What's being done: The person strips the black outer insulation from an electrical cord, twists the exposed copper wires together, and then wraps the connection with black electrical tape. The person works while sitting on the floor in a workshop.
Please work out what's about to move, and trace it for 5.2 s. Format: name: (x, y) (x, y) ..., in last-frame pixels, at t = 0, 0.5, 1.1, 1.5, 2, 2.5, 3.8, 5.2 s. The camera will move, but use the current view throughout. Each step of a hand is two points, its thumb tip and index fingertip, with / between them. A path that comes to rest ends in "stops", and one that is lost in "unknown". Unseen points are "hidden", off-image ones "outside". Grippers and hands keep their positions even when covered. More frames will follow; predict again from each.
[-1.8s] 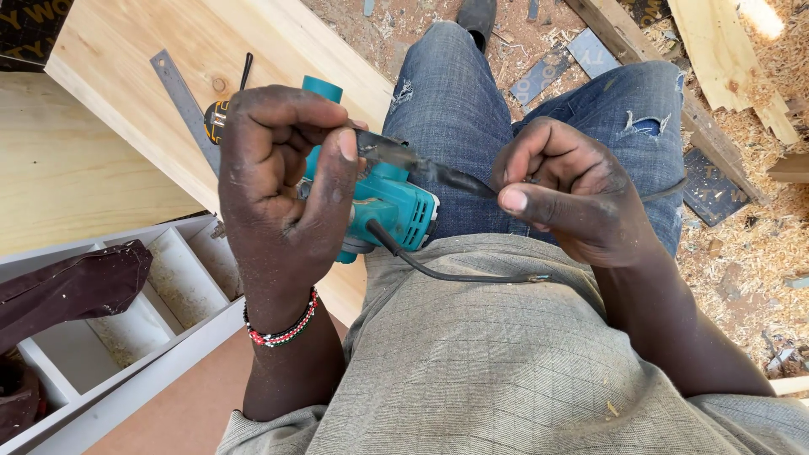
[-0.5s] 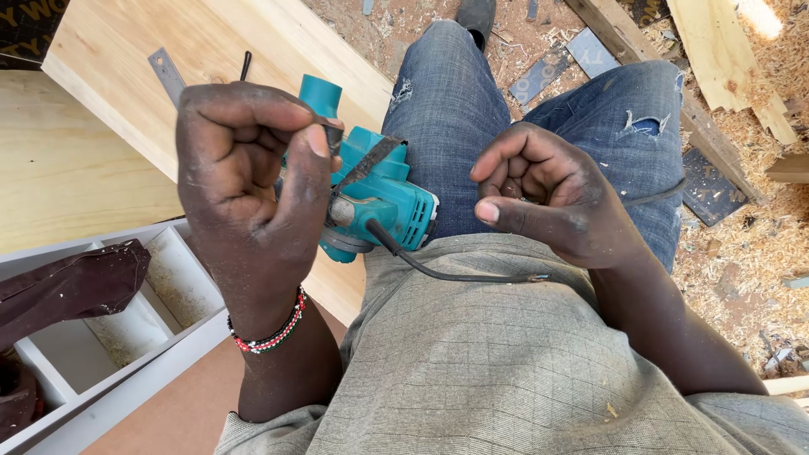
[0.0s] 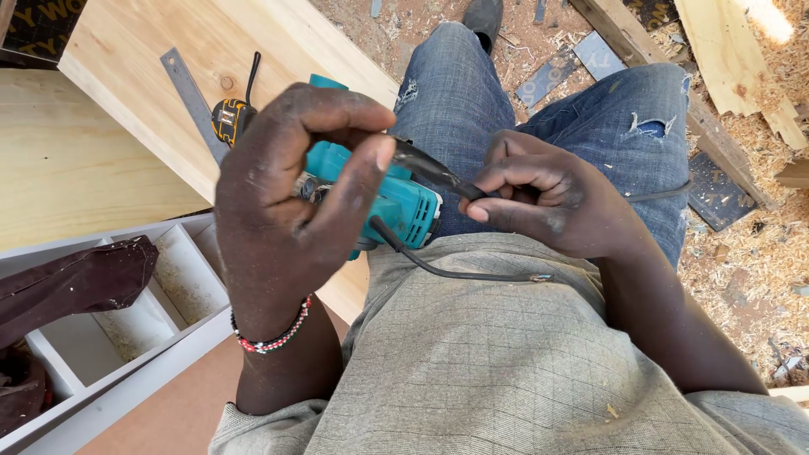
strip of black electrical tape: (432, 169) (427, 154) (415, 150) (250, 138) (348, 141) hidden (513, 132) (492, 128)
left hand: (378, 134)/(379, 123) (321, 139)/(322, 135) (297, 132)/(295, 131) (171, 116)/(171, 123) (381, 130)/(383, 127) (523, 203)/(522, 199) (411, 118)/(409, 108) (366, 103)/(370, 101)
right hand: (472, 215)/(467, 210) (519, 175)/(509, 172) (524, 164)/(516, 169) (584, 159)/(571, 177) (519, 170)/(501, 164) (531, 166)/(513, 139) (651, 152)/(633, 140) (617, 150)/(640, 117)

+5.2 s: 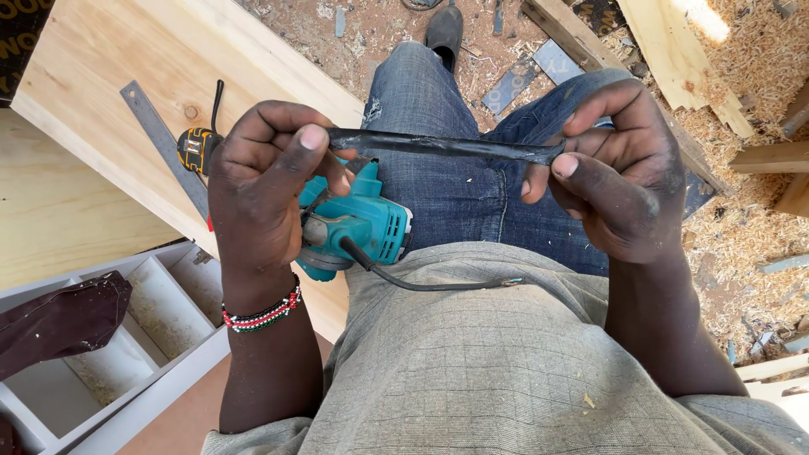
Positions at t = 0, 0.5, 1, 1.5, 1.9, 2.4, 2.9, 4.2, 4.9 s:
strip of black electrical tape: (442, 145) (448, 153) (552, 185) (542, 188) (536, 193) (531, 202) (525, 210) (510, 205) (508, 188)
left hand: (319, 130)/(324, 127) (326, 125)/(340, 133) (543, 196)/(545, 195) (527, 202)/(520, 212) (516, 210)/(507, 211) (511, 213)/(497, 214) (501, 216)/(485, 219) (494, 214)/(472, 215) (492, 202)/(480, 207)
right hand: (561, 158)/(578, 126) (557, 170)/(569, 139) (562, 194)/(565, 157) (585, 209)/(546, 160) (557, 213)/(521, 204) (541, 216)/(544, 216) (540, 223)/(547, 222) (514, 226)/(519, 211) (548, 217)/(507, 200)

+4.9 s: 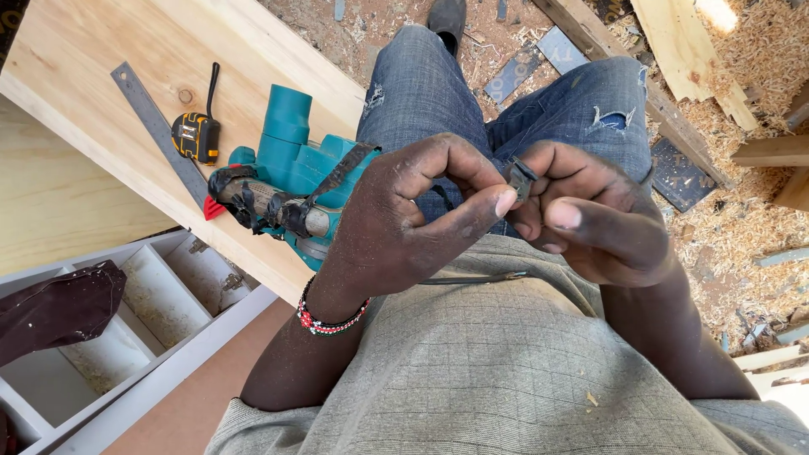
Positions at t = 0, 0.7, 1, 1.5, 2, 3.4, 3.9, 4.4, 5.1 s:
strip of black electrical tape: (520, 181) (527, 186) (528, 192) (511, 193) (537, 182) (516, 204) (536, 189) (537, 177) (600, 150)
left hand: (504, 196)/(490, 201) (505, 200)/(492, 205) (503, 203)/(490, 208) (500, 206)/(491, 212) (519, 213)/(504, 193) (495, 214)/(476, 226) (518, 217)/(494, 233) (492, 201)/(521, 215) (601, 164)/(578, 169)
right hand: (561, 211)/(516, 193) (518, 220)/(528, 209) (521, 228)/(525, 214) (532, 212)/(516, 207) (558, 171)/(543, 170) (532, 199)/(536, 188) (570, 156)/(562, 189) (600, 134)/(567, 183) (638, 143)/(606, 160)

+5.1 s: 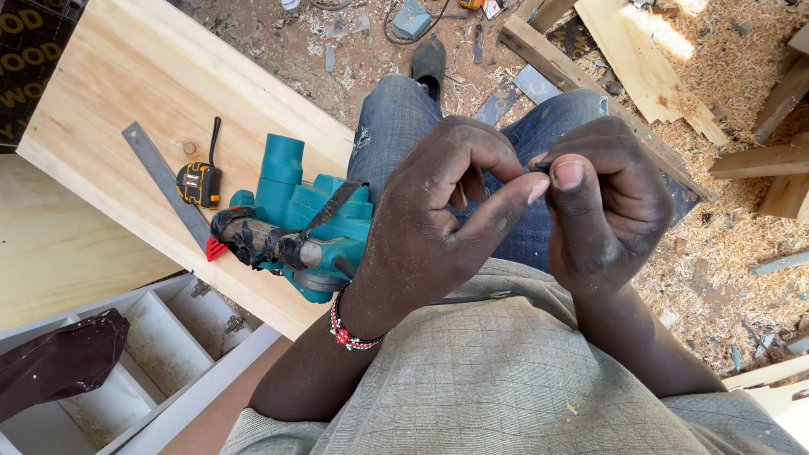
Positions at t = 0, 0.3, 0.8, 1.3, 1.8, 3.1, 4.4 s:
strip of black electrical tape: (538, 168) (539, 173) (540, 195) (532, 196) (524, 196) (524, 200) (534, 202)
left hand: (535, 179)/(518, 184) (536, 187)/(528, 181) (538, 214)/(521, 214) (521, 213)/(501, 213) (520, 215)/(495, 219) (507, 229)/(486, 231) (535, 216)/(504, 211)
right hand: (570, 160)/(551, 176) (568, 166)/(552, 170) (554, 155)/(551, 204) (533, 187)/(540, 195) (537, 167)/(538, 190) (540, 155)/(547, 195) (578, 159)/(541, 206)

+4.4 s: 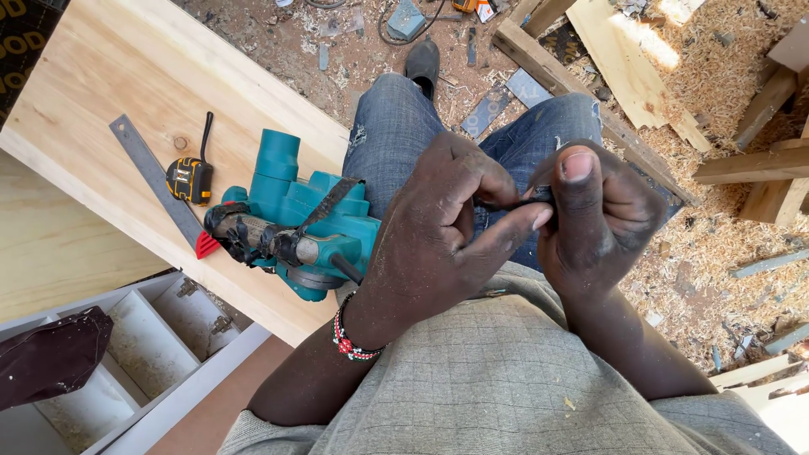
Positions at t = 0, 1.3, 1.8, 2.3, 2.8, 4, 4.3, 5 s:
strip of black electrical tape: (536, 196) (530, 202) (533, 204) (515, 207) (516, 208) (519, 213) (522, 210) (508, 206)
left hand: (538, 209)/(508, 204) (538, 223)/(500, 238) (532, 233)/(496, 245) (519, 224)/(487, 241) (519, 228)/(482, 245) (518, 240)/(484, 255) (514, 235)/(484, 250) (509, 238)/(474, 249)
right hand: (580, 154)/(542, 201) (546, 164)/(552, 197) (547, 139)/(526, 200) (522, 180)/(535, 185) (531, 173)/(538, 190) (523, 170)/(529, 206) (521, 169)/(524, 204) (532, 182)/(521, 194)

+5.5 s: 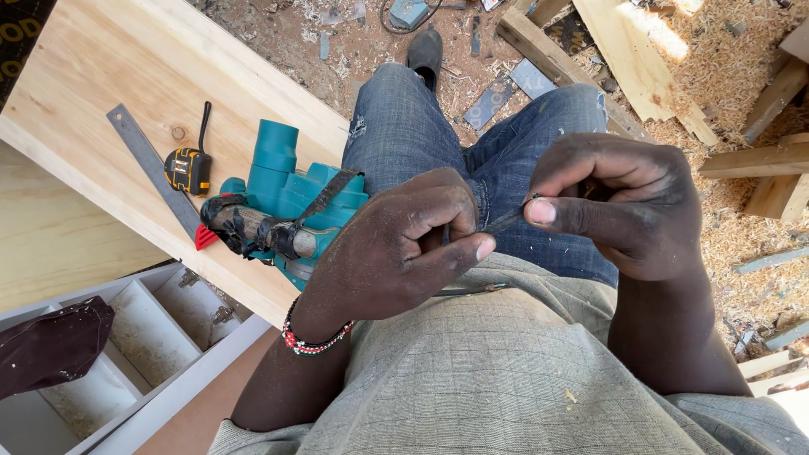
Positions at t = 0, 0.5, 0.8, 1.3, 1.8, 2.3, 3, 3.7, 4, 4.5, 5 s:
strip of black electrical tape: (504, 221) (501, 221) (504, 221) (499, 222) (495, 222) (501, 218) (407, 187) (459, 220) (455, 214) (408, 208) (294, 232)
left hand: (491, 242)/(448, 253) (478, 239)/(433, 249) (481, 240)/(434, 252) (478, 244)/(434, 257) (465, 240)/(423, 254) (465, 239)/(419, 252) (409, 222)/(375, 240) (447, 240)/(411, 256) (431, 236)/(400, 252) (389, 214)/(346, 208) (285, 226)/(246, 195)
right hand: (529, 211)/(540, 209) (539, 203)/(534, 213) (546, 201)/(532, 212) (529, 206)/(526, 213) (531, 206)/(520, 210) (545, 190)/(552, 209) (583, 144)/(584, 130) (481, 207)/(487, 200) (495, 198)/(489, 189) (457, 205)/(465, 194) (316, 251)/(313, 242)

